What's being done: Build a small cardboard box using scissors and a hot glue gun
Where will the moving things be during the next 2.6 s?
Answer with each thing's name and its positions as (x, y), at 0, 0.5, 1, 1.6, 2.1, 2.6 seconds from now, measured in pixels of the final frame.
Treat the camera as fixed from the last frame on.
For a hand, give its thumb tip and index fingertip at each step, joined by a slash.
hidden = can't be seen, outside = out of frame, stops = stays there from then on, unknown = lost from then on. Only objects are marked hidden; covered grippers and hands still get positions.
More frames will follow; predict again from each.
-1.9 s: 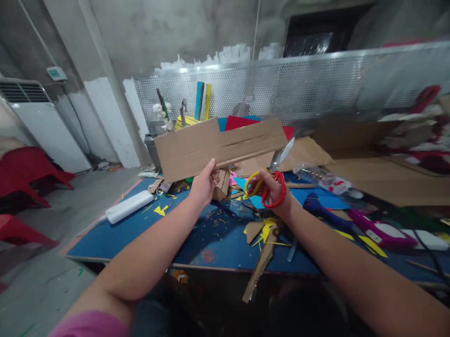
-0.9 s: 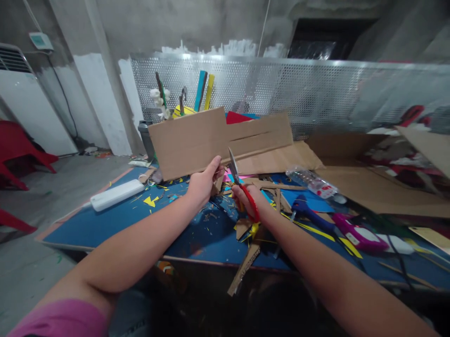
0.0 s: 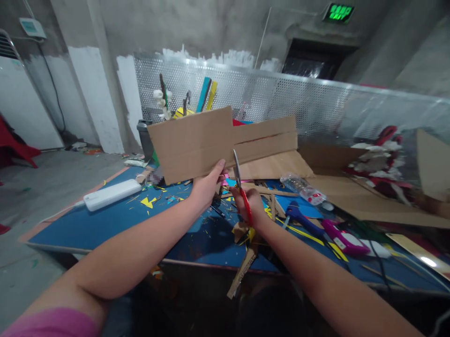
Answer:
notched cardboard sheet: (217, 145) (220, 143) (215, 143) (213, 144) (216, 145) (251, 133)
left hand: (224, 160)/(222, 165) (223, 159)/(222, 169) (240, 176)/(233, 168) (261, 209)/(248, 188) (256, 203)/(245, 188) (233, 162)/(237, 166)
right hand: (226, 186)/(239, 203) (229, 188)/(239, 201) (234, 192)/(241, 200) (236, 199)/(240, 202) (233, 192)/(238, 201) (235, 194)/(240, 201)

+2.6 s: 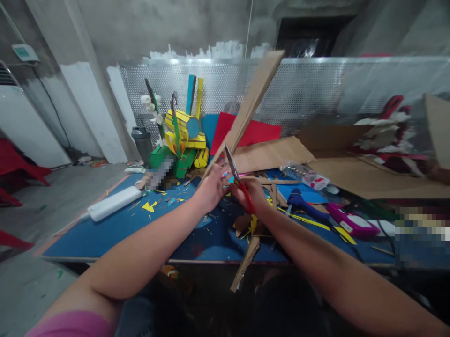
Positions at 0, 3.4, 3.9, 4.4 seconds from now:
notched cardboard sheet: (238, 126) hidden (204, 146) (204, 144)

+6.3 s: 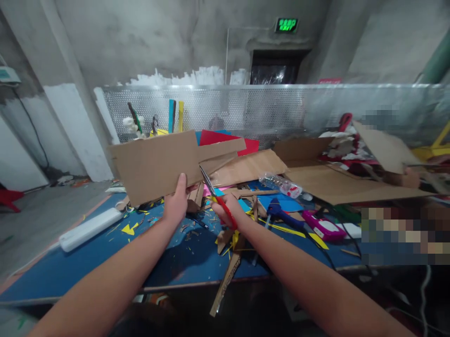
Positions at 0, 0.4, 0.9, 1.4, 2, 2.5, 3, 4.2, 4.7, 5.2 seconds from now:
red and yellow scissors: (217, 198) (214, 198) (215, 197) (226, 193) (233, 190) (228, 189) (239, 185) hidden (241, 185) (233, 186)
notched cardboard sheet: hidden (183, 166) (173, 170) (161, 170) (182, 167) (165, 171) (149, 173) (221, 241) stops
cardboard strip: hidden hidden hidden (196, 179) (208, 195) (204, 195) (214, 181) hidden (223, 181) (209, 181)
small polygonal cardboard box: (195, 198) (195, 198) (195, 198) (195, 198) (195, 198) (195, 198) (195, 198) (195, 196) (202, 188) (199, 187)
right hand: (205, 204)/(218, 212) (199, 205)/(214, 212) (206, 208)/(213, 213) (209, 194)/(220, 203) (219, 189)/(220, 193) (215, 205)/(217, 201) (225, 189)/(227, 190) unknown

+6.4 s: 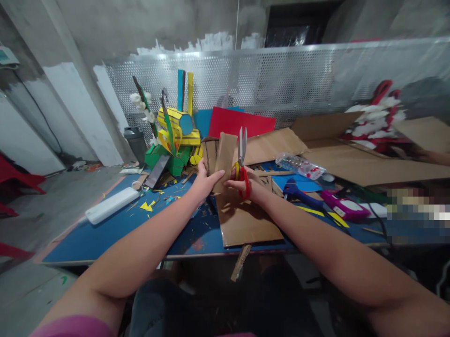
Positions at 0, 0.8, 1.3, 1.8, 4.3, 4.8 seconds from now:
red and yellow scissors: (241, 167) (237, 168) (241, 166) (240, 165) (240, 167) (266, 153)
cardboard strip: (224, 162) (215, 167) (219, 163) (220, 161) (219, 169) (233, 165)
small polygonal cardboard box: (212, 160) (220, 159) (212, 157) hidden (214, 165) (230, 157)
right hand: (223, 183)/(232, 179) (223, 185)/(230, 180) (226, 181)/(231, 178) (226, 183)/(230, 180) (225, 185)/(229, 181) (243, 160)/(250, 161)

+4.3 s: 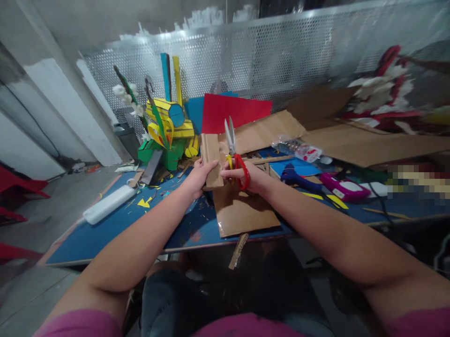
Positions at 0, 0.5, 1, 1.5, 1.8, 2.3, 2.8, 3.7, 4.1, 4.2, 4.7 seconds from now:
red and yellow scissors: (233, 156) (259, 139) (254, 143) (250, 146) (245, 152) (243, 158) (242, 159) (241, 161) (239, 159) (240, 161) (241, 157)
cardboard strip: (213, 160) (226, 154) (232, 160) (227, 166) (209, 158) (202, 160) (203, 161) (200, 162) stops
small polygonal cardboard box: (205, 156) (216, 149) (216, 151) (214, 153) (203, 149) (199, 155) stops
left hand: (219, 160)/(209, 158) (228, 173)/(213, 143) (219, 172)/(206, 141) (216, 170)/(205, 140) (211, 169)/(208, 147) (202, 170)/(201, 149) (202, 171)/(202, 151) (200, 171)/(203, 152) (201, 171)/(203, 155) (201, 171)/(202, 154) (200, 170)/(201, 150)
right hand: (219, 176)/(224, 171) (235, 148)/(243, 149) (230, 161)/(236, 157) (229, 161)/(235, 155) (231, 160)/(239, 158) (231, 168)/(237, 167) unknown

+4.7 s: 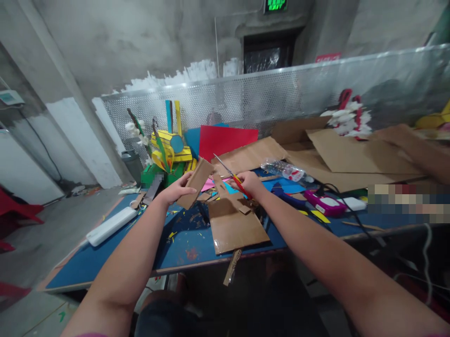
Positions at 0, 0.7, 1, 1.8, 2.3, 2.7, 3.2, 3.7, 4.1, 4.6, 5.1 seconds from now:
red and yellow scissors: (233, 179) (233, 174) (239, 168) (248, 163) (245, 163) (225, 179) (216, 191) (216, 187) (216, 186) (218, 182) (243, 163)
cardboard strip: (196, 183) (209, 189) (213, 189) (217, 187) (216, 187) (202, 183) (204, 182) (207, 182) (206, 181) (208, 170) (222, 177)
small polygonal cardboard box: (193, 178) (205, 182) (210, 181) (211, 178) (211, 180) (204, 192) (200, 184) (200, 179) (199, 179) (199, 170) (212, 173)
left hand: (197, 191)/(198, 173) (209, 196)/(208, 177) (216, 198)/(213, 177) (218, 195)/(213, 175) (217, 191)/(212, 178) (204, 179)/(211, 182) (209, 180)/(213, 183) (212, 180)/(204, 180) (211, 180)/(201, 179) (212, 182)/(196, 168) (217, 190)/(204, 165)

